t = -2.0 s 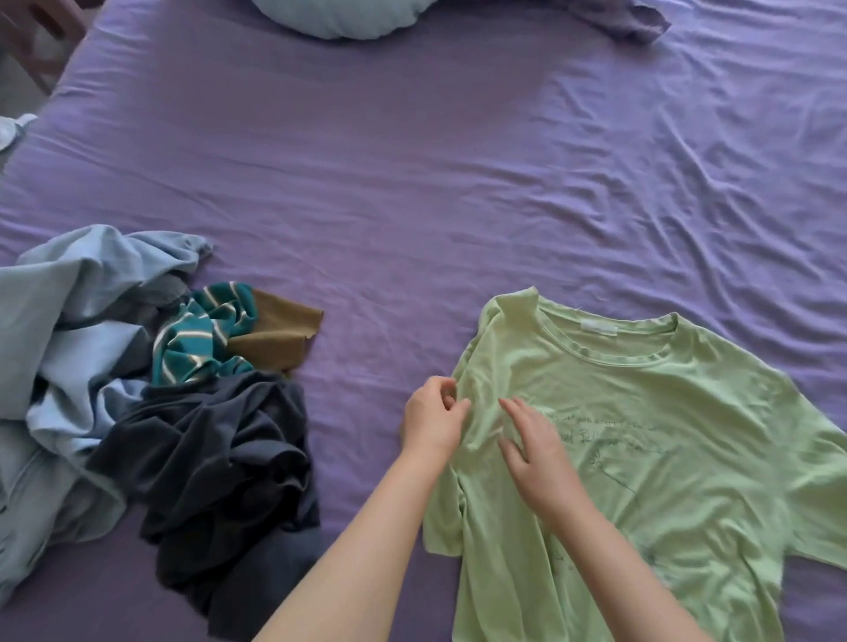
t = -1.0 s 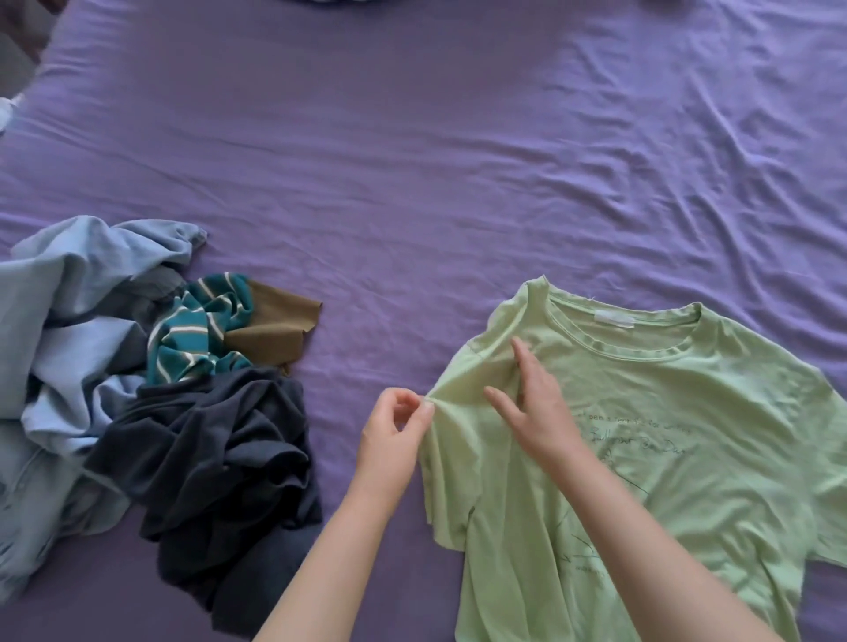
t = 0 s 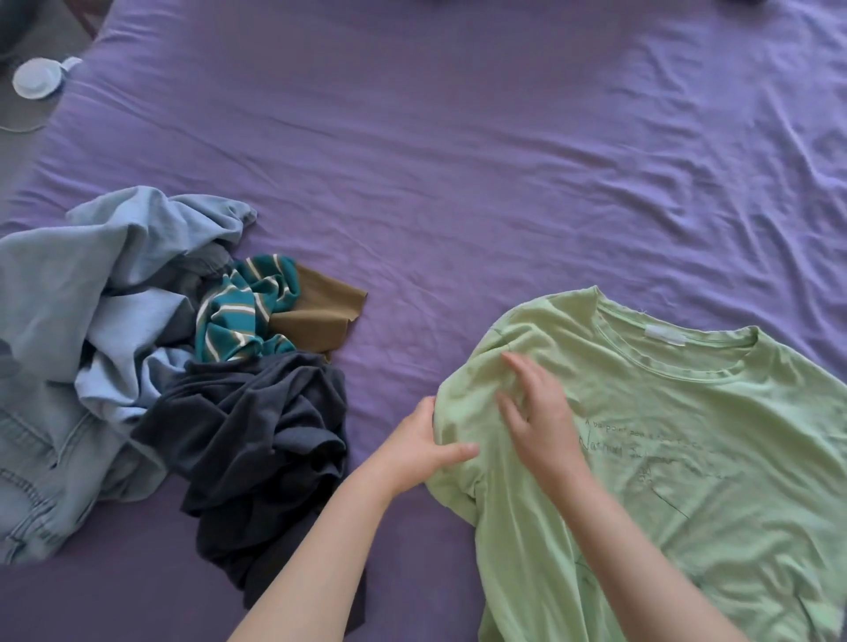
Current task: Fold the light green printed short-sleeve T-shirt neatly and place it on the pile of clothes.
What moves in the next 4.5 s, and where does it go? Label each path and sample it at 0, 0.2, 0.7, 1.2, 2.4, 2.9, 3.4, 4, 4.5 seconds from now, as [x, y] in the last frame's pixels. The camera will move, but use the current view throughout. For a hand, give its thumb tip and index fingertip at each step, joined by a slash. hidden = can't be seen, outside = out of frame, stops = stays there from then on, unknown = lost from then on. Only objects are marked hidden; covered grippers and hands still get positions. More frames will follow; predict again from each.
light green printed T-shirt: [662, 536] [670, 544] [642, 546] [618, 529] [625, 522] [612, 507] [627, 509] [643, 569] [626, 570]
left hand: [479, 446]/[460, 410] [457, 461]/[432, 453] [408, 443]/[408, 422] [403, 415]/[389, 420] [367, 360]/[351, 380] [349, 351]/[348, 365] [348, 345]/[343, 334] [366, 484]/[359, 479] [361, 371]/[339, 363]
right hand: [499, 394]/[500, 355] [487, 419]/[499, 377] [494, 347]/[492, 345] [501, 298]/[497, 297] [524, 318]/[529, 316] [510, 280]/[513, 285] [431, 414]/[439, 379] [415, 492]/[403, 437] [379, 502]/[393, 478]

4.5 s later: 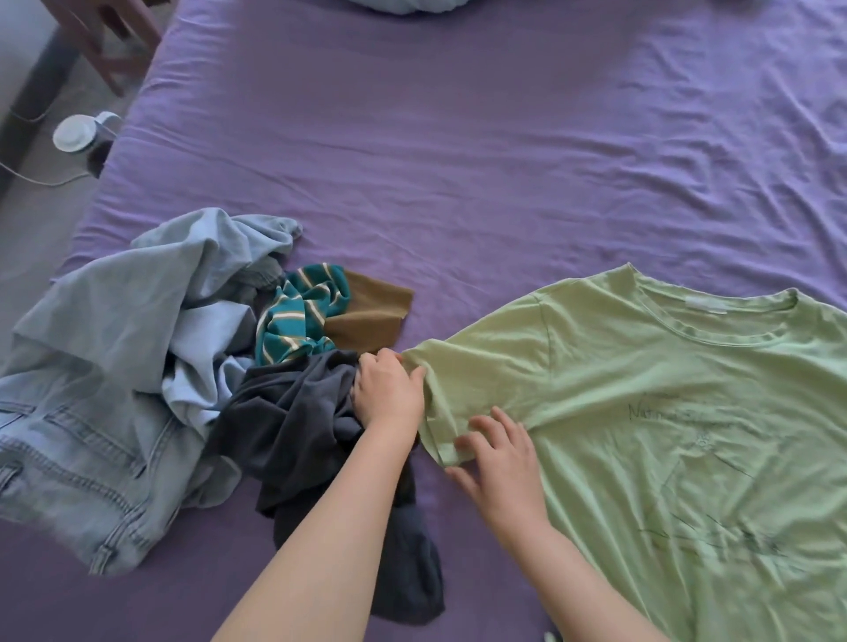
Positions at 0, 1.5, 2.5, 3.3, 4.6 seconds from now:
light green printed T-shirt: [708, 523] [716, 520] [740, 570] outside [722, 631]
left hand: [419, 362]/[396, 358] [382, 330]/[376, 323] outside outside outside
right hand: [449, 486]/[461, 461] [492, 382]/[503, 331] outside/[607, 639] outside outside

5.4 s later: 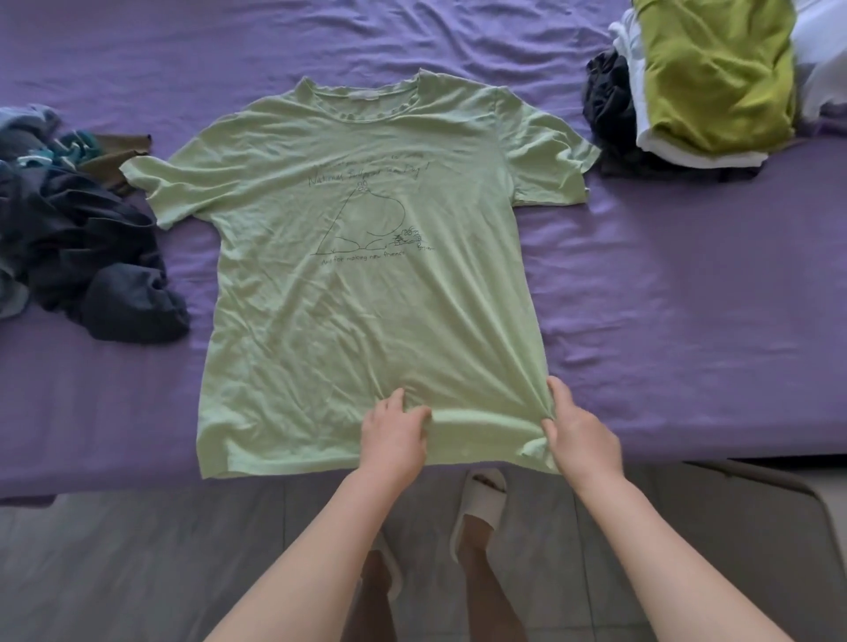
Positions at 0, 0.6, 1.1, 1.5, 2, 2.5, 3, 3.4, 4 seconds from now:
light green printed T-shirt: [373, 271] [374, 277] [374, 269] [369, 272] [380, 247] [383, 195] [398, 194] [405, 149] [370, 228]
left hand: [419, 425]/[427, 401] [468, 397]/[475, 376] [476, 380]/[493, 365] [478, 305]/[485, 299] [485, 221]/[490, 182] [529, 113]/[539, 96] [530, 111]/[527, 105] [453, 77]/[491, 105] [418, 147]/[411, 108]
right hand: [548, 418]/[553, 375] [537, 362]/[531, 350] [518, 334]/[525, 331] [533, 308]/[535, 304] [534, 215]/[529, 199] [556, 191]/[559, 143] [557, 159]/[590, 169] [500, 133]/[522, 51] [499, 212]/[495, 191]

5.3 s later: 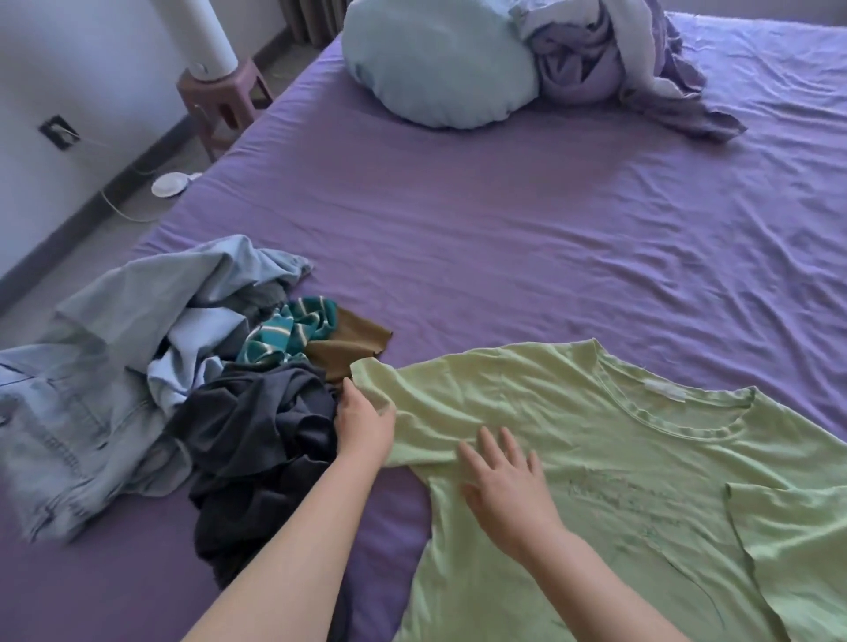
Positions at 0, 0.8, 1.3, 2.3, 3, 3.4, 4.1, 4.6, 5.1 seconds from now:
light green printed T-shirt: [622, 556] [644, 570] [649, 611] outside outside outside [705, 641] [665, 527] [656, 519]
left hand: [390, 405]/[340, 377] [483, 424]/[492, 402] [493, 462]/[489, 407] outside outside outside [629, 532]/[617, 544] [634, 363]/[622, 366] [680, 451]/[698, 447]
right hand: [460, 477]/[458, 433] [518, 451]/[556, 415] [542, 500]/[562, 437] outside outside outside [812, 622]/[818, 639] [781, 415]/[779, 416] [749, 500]/[765, 473]

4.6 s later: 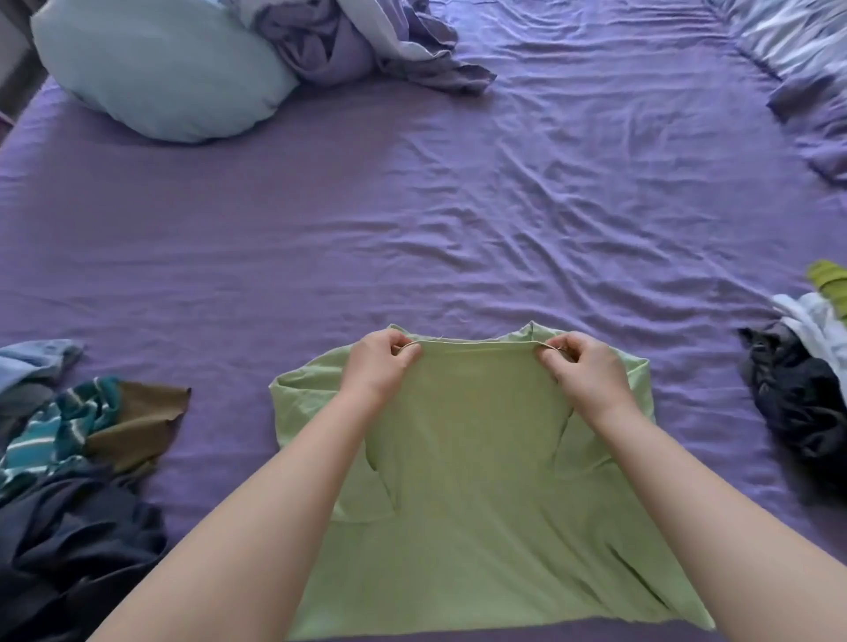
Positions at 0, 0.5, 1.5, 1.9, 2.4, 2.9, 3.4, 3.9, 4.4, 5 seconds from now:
light green printed T-shirt: [470, 483] [471, 475] [485, 459] [497, 457] [456, 450] [480, 455] [470, 467] [454, 469] [477, 467] [473, 473]
left hand: [417, 342]/[412, 346] [483, 403]/[494, 395] [526, 446]/[510, 419] [390, 482]/[398, 452] [278, 367]/[280, 355] [296, 507]/[268, 499] [252, 561]/[229, 588] [556, 638]/[576, 601] [571, 601]/[572, 561] [626, 441]/[619, 443]
right hand: [537, 348]/[538, 348] [542, 425]/[550, 397] [565, 399]/[566, 393] [425, 486]/[423, 440] [345, 446]/[344, 399] [383, 529]/[392, 491] [442, 608]/[441, 554] [657, 594]/[672, 547] [689, 554]/[699, 557] [661, 518]/[652, 482]

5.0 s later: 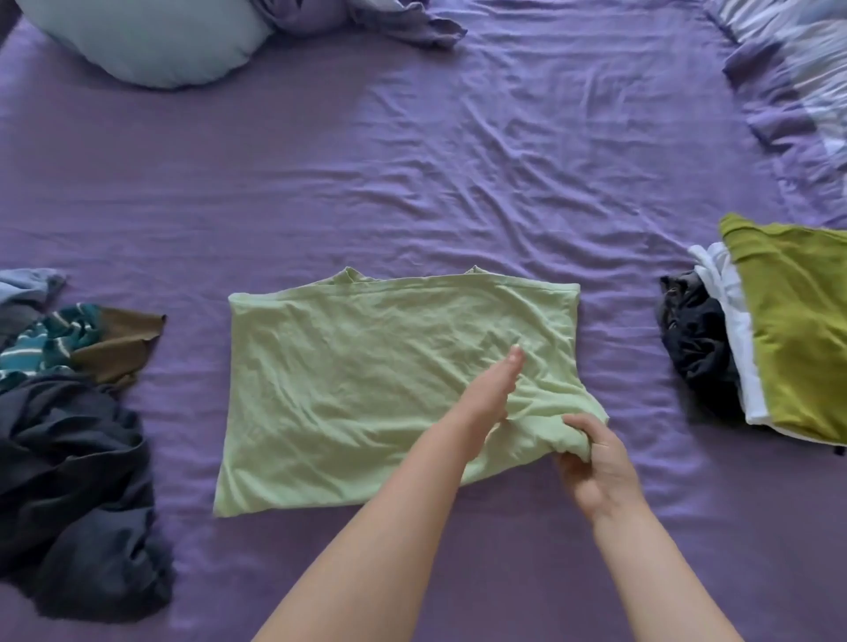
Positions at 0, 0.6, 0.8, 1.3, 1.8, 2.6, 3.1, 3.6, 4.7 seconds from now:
light green printed T-shirt: [404, 384] [339, 385] [335, 387] [302, 382] [314, 378] [371, 530] [369, 534] [378, 489] [837, 318]
left hand: [522, 349]/[527, 358] [321, 336]/[330, 337] [331, 336]/[316, 325] [250, 310]/[229, 273] [260, 412]/[232, 407] [300, 635]/[290, 625] outside/[304, 596] [303, 488]/[273, 485] [693, 250]/[678, 267]
right hand: [553, 417]/[554, 392] [299, 444]/[296, 376] [295, 456]/[306, 386] [228, 466]/[218, 389] [365, 449]/[388, 411] [496, 602]/[507, 574] [494, 606]/[467, 559] [432, 432]/[460, 415] outside

